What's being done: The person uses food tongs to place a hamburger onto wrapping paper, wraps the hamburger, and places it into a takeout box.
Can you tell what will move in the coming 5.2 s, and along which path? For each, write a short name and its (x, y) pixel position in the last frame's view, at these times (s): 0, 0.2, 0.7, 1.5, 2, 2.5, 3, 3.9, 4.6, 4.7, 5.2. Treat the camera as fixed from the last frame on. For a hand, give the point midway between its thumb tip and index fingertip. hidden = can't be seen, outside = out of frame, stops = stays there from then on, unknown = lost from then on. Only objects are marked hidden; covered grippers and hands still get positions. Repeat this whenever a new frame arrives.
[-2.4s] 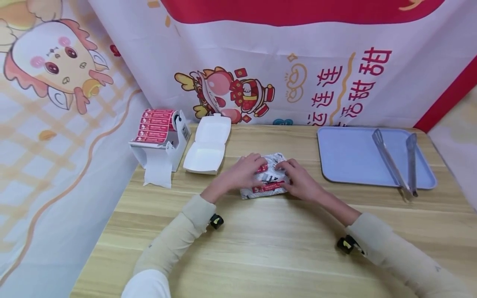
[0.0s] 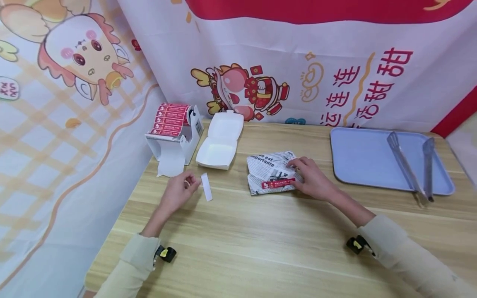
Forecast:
hamburger wrapped in newsprint paper: (272, 173) (272, 173) (277, 172) (273, 174) (272, 175) (293, 186) (305, 187) (278, 162) (265, 170) (264, 170) (259, 171)
clamshell takeout box: (221, 142) (221, 142) (221, 142) (221, 142) (221, 140) (236, 143) (251, 148) (253, 154) (266, 141) (265, 141) (267, 147)
left hand: (197, 183) (216, 177) (272, 160) (244, 154) (229, 166) (245, 172) (257, 178) (239, 175) (245, 176) stops
right hand: (285, 175) (285, 176) (282, 161) (280, 158) (265, 165) (283, 178) (294, 171) (268, 147) (255, 158) (255, 158) (252, 168)

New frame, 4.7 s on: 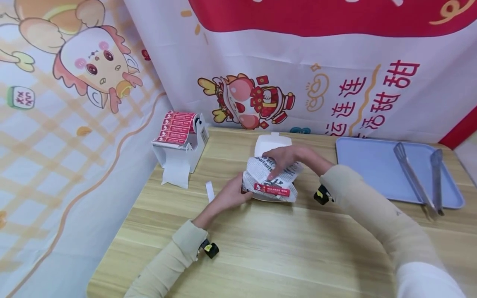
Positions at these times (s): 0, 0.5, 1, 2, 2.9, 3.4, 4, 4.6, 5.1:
hamburger wrapped in newsprint paper: (269, 179) (264, 179) (265, 180) (277, 180) (279, 187) (269, 189) (269, 189) hidden hidden
clamshell takeout box: (271, 149) (272, 155) (273, 156) (271, 156) (273, 163) (271, 172) (266, 177) stops
left hand: (249, 184) (249, 185) (249, 180) (270, 187) (269, 186) (242, 193) (259, 197) stops
right hand: (260, 167) (258, 176) (258, 179) (279, 136) (269, 156) (267, 167) (260, 183) (256, 188) (253, 188)

